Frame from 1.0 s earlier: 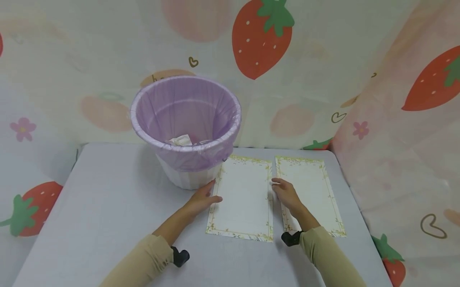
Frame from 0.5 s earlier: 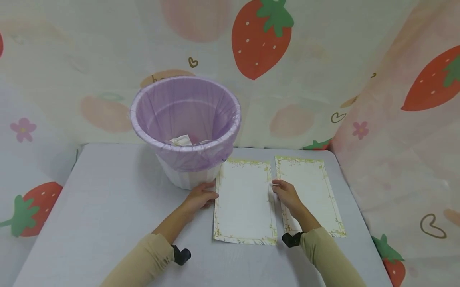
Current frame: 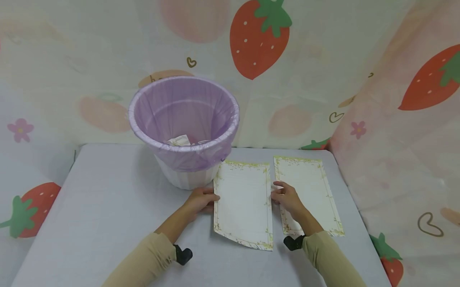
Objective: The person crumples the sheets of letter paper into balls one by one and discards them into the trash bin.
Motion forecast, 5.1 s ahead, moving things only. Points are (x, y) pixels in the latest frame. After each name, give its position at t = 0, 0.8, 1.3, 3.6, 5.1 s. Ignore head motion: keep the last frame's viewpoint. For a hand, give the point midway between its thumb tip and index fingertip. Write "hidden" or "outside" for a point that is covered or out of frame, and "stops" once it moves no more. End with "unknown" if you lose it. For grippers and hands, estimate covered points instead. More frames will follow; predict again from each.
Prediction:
white letter paper with floral border: (243, 203) (247, 201) (247, 200) (256, 194) (250, 204)
right hand: (267, 185) (270, 187) (270, 190) (275, 194) (259, 196)

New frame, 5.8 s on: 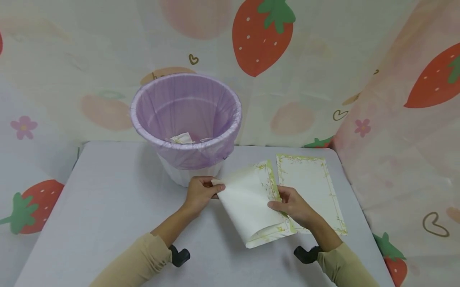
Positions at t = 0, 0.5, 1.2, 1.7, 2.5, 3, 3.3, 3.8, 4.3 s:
white letter paper with floral border: (253, 203) (251, 212) (251, 210) (252, 212) (248, 213) (250, 214) (248, 211) (241, 201) (241, 201)
left hand: (222, 182) (223, 185) (229, 192) (225, 191) (229, 190) (231, 192) (233, 191) (231, 187) (230, 185)
right hand: (260, 194) (262, 200) (264, 194) (265, 201) (246, 198) (248, 196) (248, 192) stops

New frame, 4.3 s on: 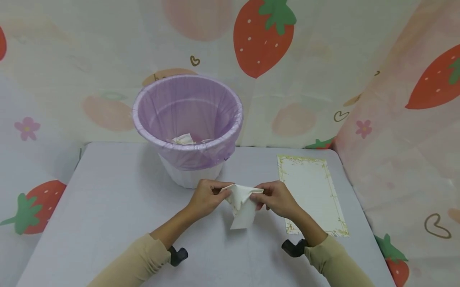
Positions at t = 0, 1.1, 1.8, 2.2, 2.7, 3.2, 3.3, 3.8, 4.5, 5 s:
white letter paper with floral border: (242, 202) (244, 197) (242, 205) (239, 209) (238, 209) (234, 206) (234, 206) (238, 205) (241, 190) (247, 188)
left hand: (231, 186) (238, 195) (236, 193) (239, 193) (238, 193) (233, 185) (232, 184) (232, 183) (235, 182) (238, 186)
right hand: (246, 192) (244, 190) (239, 191) (238, 194) (239, 194) (236, 193) (236, 199) (239, 202) (242, 192) (247, 180)

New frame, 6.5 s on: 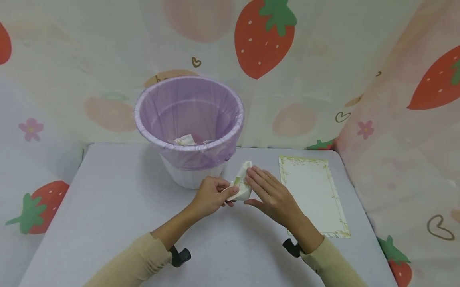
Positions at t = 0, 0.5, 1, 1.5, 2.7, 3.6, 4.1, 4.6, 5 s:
white letter paper with floral border: (242, 183) (241, 191) (244, 199) (241, 199) (240, 193) (241, 183) (244, 179) (248, 182) (247, 185)
left hand: (235, 188) (236, 195) (238, 194) (236, 194) (235, 198) (232, 180) (235, 180) (237, 188) (239, 185)
right hand: (242, 188) (240, 193) (239, 199) (236, 201) (237, 191) (240, 179) (243, 174) (244, 176) (242, 179)

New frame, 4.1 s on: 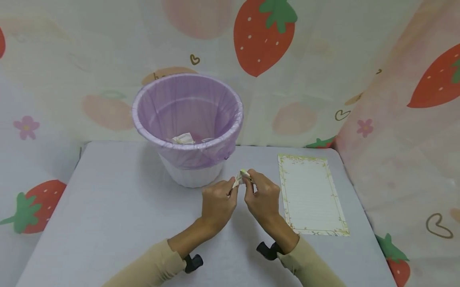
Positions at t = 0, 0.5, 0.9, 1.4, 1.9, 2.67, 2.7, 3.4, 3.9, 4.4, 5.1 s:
white letter paper with floral border: (243, 178) (247, 181) (247, 184) (244, 188) (241, 185) (238, 174) (238, 173) (195, 100) (184, 100) hidden hidden
left hand: (234, 179) (236, 187) (238, 184) (241, 186) (239, 184) (235, 176) (235, 175) (196, 106) (187, 104) (187, 107) (196, 109)
right hand: (242, 173) (244, 175) (242, 178) (239, 182) (238, 180) (246, 152) (246, 149) (225, 140) stops

